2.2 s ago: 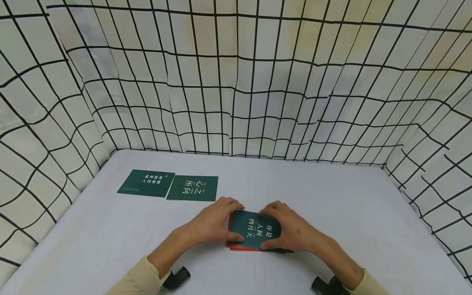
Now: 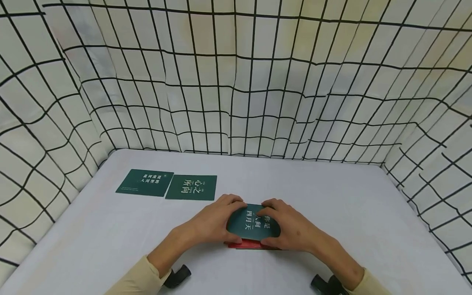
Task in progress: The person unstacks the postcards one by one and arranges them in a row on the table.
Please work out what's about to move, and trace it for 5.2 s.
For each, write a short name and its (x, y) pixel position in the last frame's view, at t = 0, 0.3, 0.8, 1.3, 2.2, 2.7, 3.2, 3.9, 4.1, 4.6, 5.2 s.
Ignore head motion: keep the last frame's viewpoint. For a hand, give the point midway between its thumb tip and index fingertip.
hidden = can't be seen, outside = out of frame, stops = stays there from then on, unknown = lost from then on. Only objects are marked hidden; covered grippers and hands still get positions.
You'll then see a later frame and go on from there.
dark teal postcard with three lines of white characters: (254, 223) (254, 219) (253, 213) (250, 207) (244, 198) (243, 194) (240, 191) stops
left hand: (237, 222) (236, 218) (236, 214) (233, 208) (226, 199) (223, 194) stops
right hand: (248, 228) (249, 225) (249, 220) (246, 214) (241, 204) (239, 199) (235, 197) (233, 197) (233, 197) (233, 197) (240, 196)

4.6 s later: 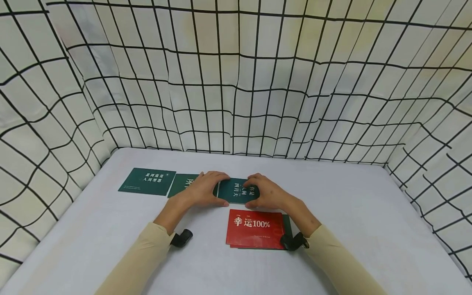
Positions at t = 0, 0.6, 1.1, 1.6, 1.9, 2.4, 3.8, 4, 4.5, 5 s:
red postcard with 100% lettering: (256, 229) (256, 229) (256, 229) (256, 229) (256, 229) (259, 229) (259, 230) (259, 230) (260, 228) (262, 217)
left hand: (220, 190) (223, 191) (228, 192) (236, 206) (239, 213) (241, 220) (239, 231) (239, 231) (241, 229) (243, 217)
right hand: (235, 196) (242, 196) (247, 196) (253, 207) (256, 214) (255, 224) (258, 235) (258, 236) (259, 234) (264, 222)

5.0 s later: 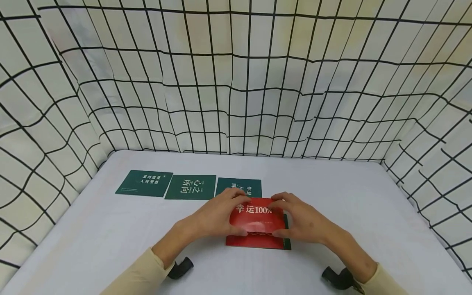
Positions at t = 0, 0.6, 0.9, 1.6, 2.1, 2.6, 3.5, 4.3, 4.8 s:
red postcard with 100% lettering: (257, 216) (263, 201) (264, 195) (272, 187) (280, 182) (284, 185) (286, 190) stops
left hand: (240, 217) (245, 200) (246, 195) (252, 188) (253, 184) (255, 186) (258, 189) stops
right hand: (261, 221) (266, 204) (276, 188) (285, 182) (293, 177) (295, 181) (297, 190) stops

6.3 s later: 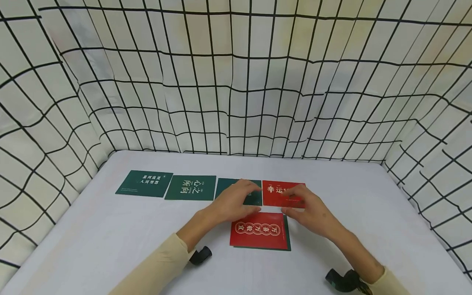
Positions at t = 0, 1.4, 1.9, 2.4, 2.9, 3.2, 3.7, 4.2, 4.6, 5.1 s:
red postcard with circled characters: (259, 229) (258, 229) (259, 230) (260, 229) (263, 220) (267, 210) (272, 196) (276, 195) (279, 192) (286, 186)
left hand: (251, 200) (246, 221) (246, 223) (247, 225) (247, 218) (251, 208) (256, 198) (260, 196) (262, 193) (262, 189)
right hand: (273, 202) (258, 232) (259, 234) (260, 233) (264, 223) (269, 214) (278, 197) (287, 191) (290, 188) (299, 182)

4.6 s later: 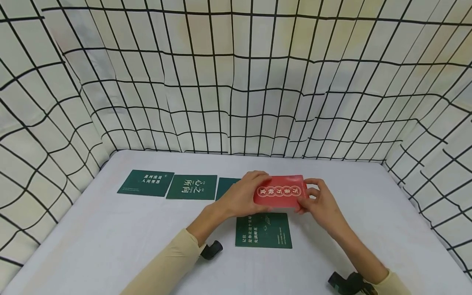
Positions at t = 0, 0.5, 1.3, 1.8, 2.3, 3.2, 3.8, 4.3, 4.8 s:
red postcard with circled characters: (280, 191) (287, 186) (299, 185) (305, 184) (310, 185) (318, 187) (323, 187) (327, 189) (332, 191)
left hand: (263, 193) (263, 188) (273, 186) (277, 185) (282, 185) (290, 186) (295, 188) (299, 190) (304, 192)
right hand: (290, 188) (300, 182) (311, 181) (315, 182) (320, 182) (329, 183) (333, 184) (338, 185) (342, 188)

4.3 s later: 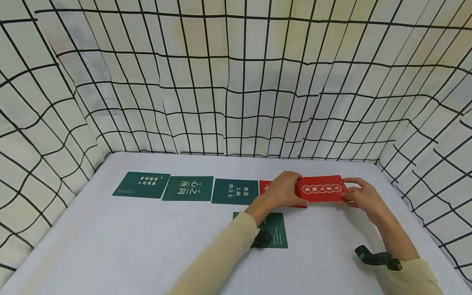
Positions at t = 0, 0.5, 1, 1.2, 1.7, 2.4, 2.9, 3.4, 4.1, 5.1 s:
left hand: (295, 190) (299, 192) (300, 193) (300, 194) (300, 194) (302, 191) (295, 189) (276, 195) (255, 203) (246, 213)
right hand: (333, 185) (337, 187) (339, 190) (338, 191) (337, 194) (331, 188) (314, 184) (300, 188) (276, 202) (255, 218)

